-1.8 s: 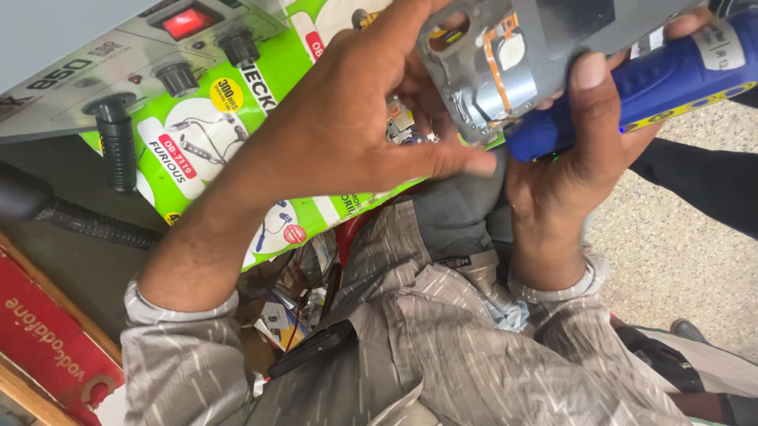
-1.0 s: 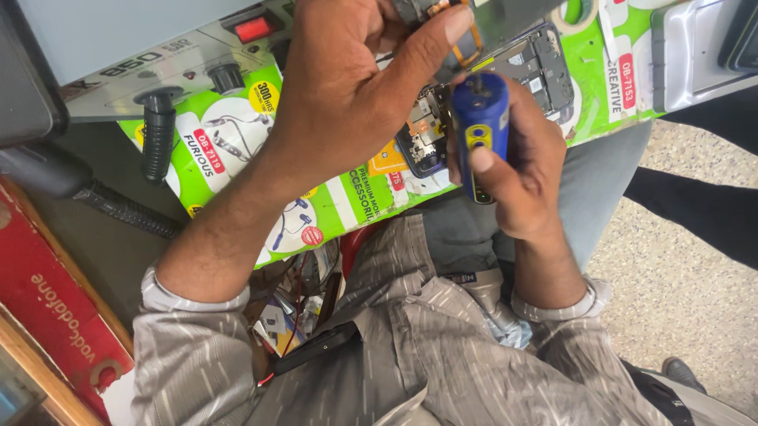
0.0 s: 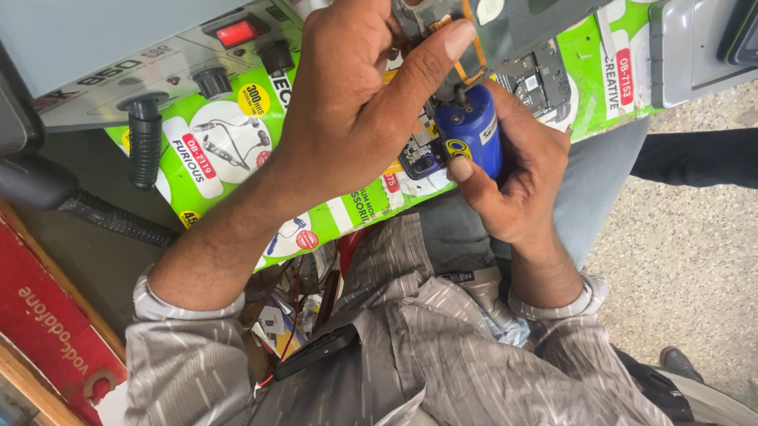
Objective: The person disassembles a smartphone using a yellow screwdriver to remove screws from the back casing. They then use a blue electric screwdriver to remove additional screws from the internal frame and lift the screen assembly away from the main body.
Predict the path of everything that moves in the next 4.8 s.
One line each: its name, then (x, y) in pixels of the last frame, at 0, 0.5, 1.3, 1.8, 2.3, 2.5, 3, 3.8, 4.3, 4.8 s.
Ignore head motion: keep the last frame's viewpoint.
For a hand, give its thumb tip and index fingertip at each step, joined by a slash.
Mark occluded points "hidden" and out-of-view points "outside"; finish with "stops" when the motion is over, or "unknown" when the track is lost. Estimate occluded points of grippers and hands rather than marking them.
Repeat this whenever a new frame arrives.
dark grey phone back cover with orange flex cable: (527, 7) (523, 9) (532, 9) (535, 9) (541, 9) (545, 10) (547, 10) (554, 6) (561, 6) (560, 8)
blue electric screwdriver: (469, 136) (483, 128) (479, 135) (482, 134) (487, 129) (486, 125) (484, 129) (506, 125) (496, 133) (504, 126)
left hand: (456, 39)/(440, 33) (449, 44)/(437, 36) (453, 45)/(439, 34) (452, 48)/(441, 29) (456, 55)/(444, 22) (456, 62)/(448, 16) (457, 61)/(453, 9) (452, 55)/(438, 27) (462, 55)/(442, 26) (452, 67)/(450, 2)
right hand: (459, 159)/(476, 92) (471, 153)/(482, 85) (469, 159)/(476, 95) (473, 155)/(478, 93) (480, 148)/(484, 88) (476, 144)/(483, 87) (477, 150)/(488, 86) (497, 148)/(507, 82) (493, 152)/(510, 83) (496, 146)/(505, 85)

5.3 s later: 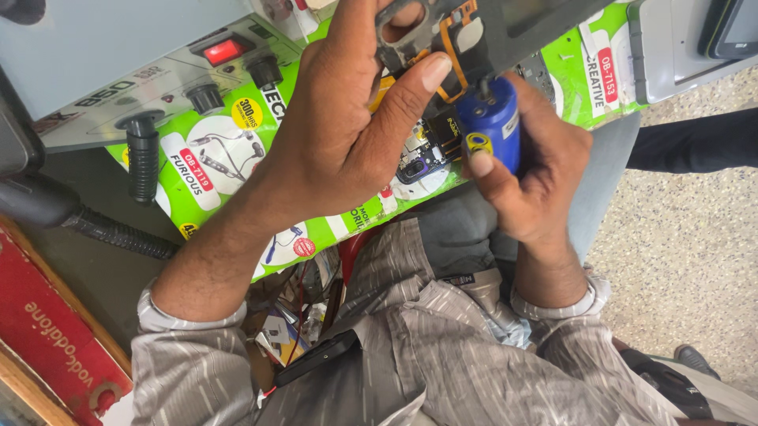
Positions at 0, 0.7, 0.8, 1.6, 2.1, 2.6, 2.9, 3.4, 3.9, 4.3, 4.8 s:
dark grey phone back cover with orange flex cable: (520, 13) (518, 11) (519, 13) (540, 17) (545, 16) (539, 20) stops
blue electric screwdriver: (488, 131) (501, 123) (485, 134) (532, 123) (558, 114) (556, 115) (553, 115) (559, 112) (579, 105) (586, 105) (605, 100)
left hand: (421, 77)/(413, 3) (425, 66)/outside (425, 68)/outside (439, 72)/outside (435, 76)/outside (436, 77)/outside (436, 77)/outside (437, 78)/outside (432, 85)/(427, 28) (435, 84)/(422, 35) (430, 81)/(413, 42)
right hand: (483, 150)/(498, 80) (488, 150)/(502, 78) (482, 151)/(495, 78) (521, 146)/(538, 69) (552, 139)/(560, 65) (550, 135)/(562, 62) (548, 132)/(562, 61) (554, 134)/(567, 62) (570, 128)/(585, 51) (578, 128)/(592, 53) (593, 121)/(600, 52)

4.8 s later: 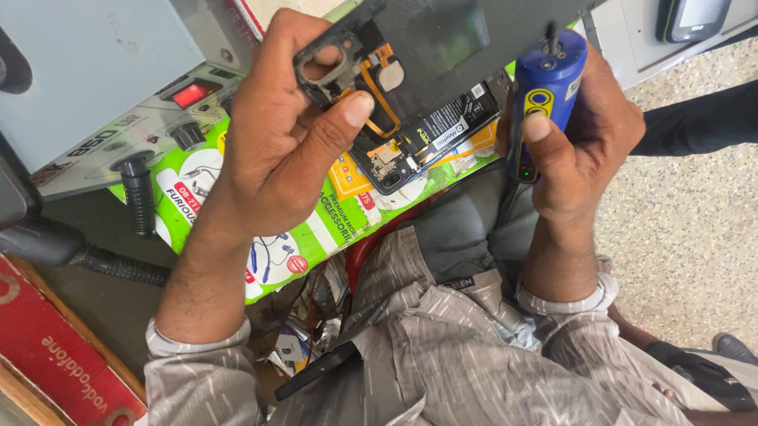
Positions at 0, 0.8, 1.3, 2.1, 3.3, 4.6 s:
dark grey phone back cover with orange flex cable: (450, 35) (443, 34) (449, 37) (448, 39) (435, 41) (447, 47)
blue electric screwdriver: (546, 96) (533, 100) (543, 98) (515, 118) (582, 113) (559, 106)
left hand: (360, 101)/(343, 68) (358, 100)/(341, 67) (359, 110)/(343, 73) (352, 99)/(340, 66) (334, 100)/(321, 60) (347, 111)/(333, 80)
right hand: (532, 118)/(539, 50) (520, 120)/(531, 53) (534, 120)/(549, 51) (512, 138)/(530, 70) (575, 130)/(567, 72) (545, 128)/(555, 59)

